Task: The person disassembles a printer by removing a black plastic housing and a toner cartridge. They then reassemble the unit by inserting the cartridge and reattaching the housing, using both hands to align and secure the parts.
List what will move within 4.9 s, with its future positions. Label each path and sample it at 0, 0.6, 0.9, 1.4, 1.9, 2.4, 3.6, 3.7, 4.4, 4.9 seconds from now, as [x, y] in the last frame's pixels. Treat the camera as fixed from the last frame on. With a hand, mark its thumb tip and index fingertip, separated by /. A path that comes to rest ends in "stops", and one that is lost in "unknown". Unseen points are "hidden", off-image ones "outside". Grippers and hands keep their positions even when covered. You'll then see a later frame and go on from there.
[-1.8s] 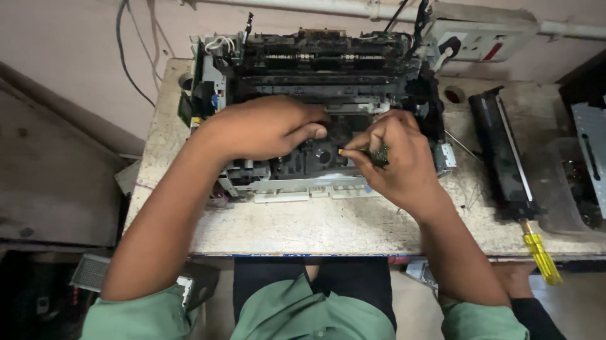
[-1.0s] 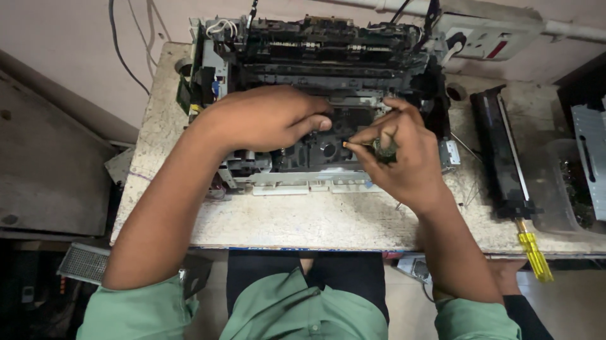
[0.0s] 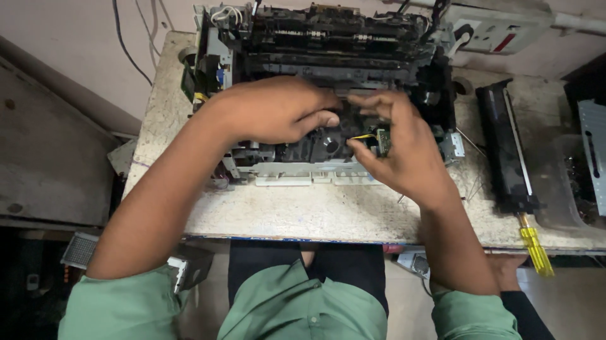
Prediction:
black plastic housing with circuit board: [329, 140] [336, 136] [337, 135] [332, 134] [327, 135] [330, 139] [323, 147] [315, 145] [323, 150] [323, 150]
left hand: [334, 125]/[325, 119] [339, 117]/[345, 105] [334, 114]/[337, 106] [333, 114]/[332, 105] [332, 111]/[339, 101] [317, 138]/[330, 110] [329, 75]/[337, 54] [331, 75]/[337, 58] [320, 82]/[332, 63] [320, 83]/[330, 64]
right hand: [349, 146]/[372, 102] [357, 137]/[377, 89] [369, 122]/[380, 83] [346, 157]/[351, 130] [344, 159]/[350, 129] [345, 158]/[346, 131] [315, 162]/[301, 130] [317, 159]/[307, 137] [341, 140]/[307, 141] [333, 144]/[307, 132]

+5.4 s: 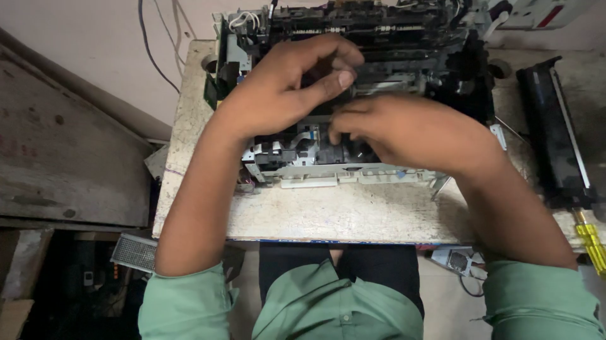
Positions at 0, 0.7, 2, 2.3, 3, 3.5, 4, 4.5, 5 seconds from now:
left hand: [349, 79]/[356, 59] [349, 83]/[356, 62] [347, 85]/[354, 66] [346, 88]/[352, 65] [343, 92]/[353, 71] [346, 92]/[357, 71] [345, 92]/[355, 72] [336, 98]/[344, 74] [334, 102]/[344, 78]
right hand: [366, 144]/[337, 139] [352, 154]/[335, 140] [348, 153]/[331, 137] [363, 165]/[340, 115] [367, 159]/[343, 121] [369, 177]/[339, 117] [361, 174]/[341, 115] [360, 178]/[342, 119] [504, 175]/[510, 176]

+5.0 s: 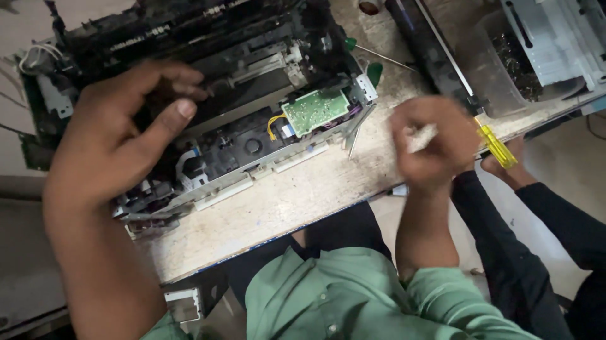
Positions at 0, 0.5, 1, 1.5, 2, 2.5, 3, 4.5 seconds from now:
left hand: [192, 106]/[192, 75] [194, 106]/[192, 76] [198, 105]/[194, 74] [197, 107]/[191, 78] [197, 104]/[189, 81] [199, 102]/[194, 75] [198, 104]/[195, 83] [205, 101]/[198, 76]
right hand: [392, 113]/[396, 113] [419, 114]/[422, 107] [407, 109]/[409, 97] [402, 122]/[401, 97] [383, 156]/[369, 120] [316, 198]/[283, 178] [283, 199]/[259, 190] [267, 178]/[279, 182]

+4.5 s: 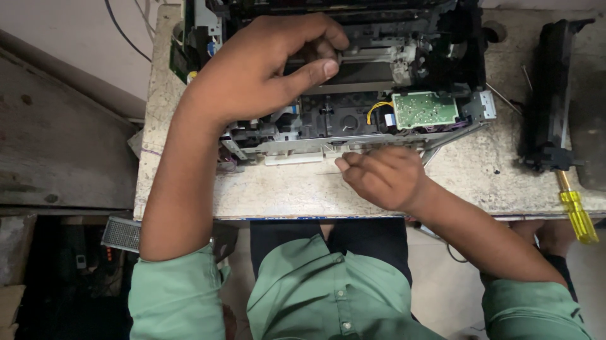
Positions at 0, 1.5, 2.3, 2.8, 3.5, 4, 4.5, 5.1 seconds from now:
thin metal wire spring: [329, 173] [329, 159] [334, 148] [333, 151] [338, 147] [338, 147] [340, 147] [344, 145]
left hand: [333, 70]/[336, 45] [332, 71]/[335, 46] [329, 95]/[320, 65] [310, 136]/[312, 90] [314, 140]/[309, 92] [317, 151]/[313, 105] [315, 150]/[315, 100] [316, 152]/[316, 100]
right hand: [342, 162]/[354, 170] [339, 174]/[334, 168] [353, 152]/[349, 154] [355, 161]/[351, 166] [354, 151]/[365, 162] [354, 152]/[364, 156] [353, 152]/[369, 150] [364, 147]/[374, 148]

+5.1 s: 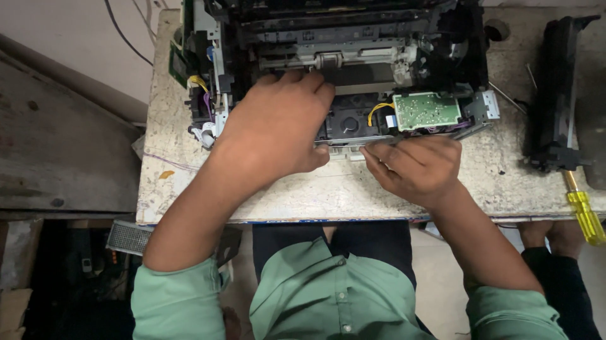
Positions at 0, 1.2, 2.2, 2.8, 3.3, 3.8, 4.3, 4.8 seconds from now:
left hand: [318, 154]/[317, 101] [317, 155]/[319, 100] [323, 159]/[326, 104] [328, 158]/[329, 107] [327, 157]/[331, 104] [328, 158]/[329, 102] [327, 158]/[329, 103] [322, 158]/[329, 98]

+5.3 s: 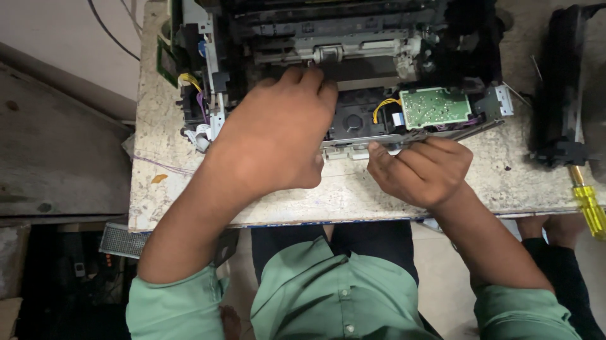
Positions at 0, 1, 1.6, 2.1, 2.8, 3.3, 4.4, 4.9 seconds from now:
left hand: [309, 160]/[318, 104] [317, 151]/[319, 105] [314, 156]/[319, 104] [323, 154]/[320, 105] [328, 153]/[322, 104] [329, 155]/[323, 104] [325, 157]/[325, 104] [361, 113]/[359, 61]
right hand: [379, 144]/[381, 151] [376, 148]/[384, 153] [376, 143]/[383, 147] [375, 144]/[383, 150] [373, 145]/[381, 152] [373, 147]/[382, 158] [378, 154]/[393, 166] [362, 181]/[350, 173]

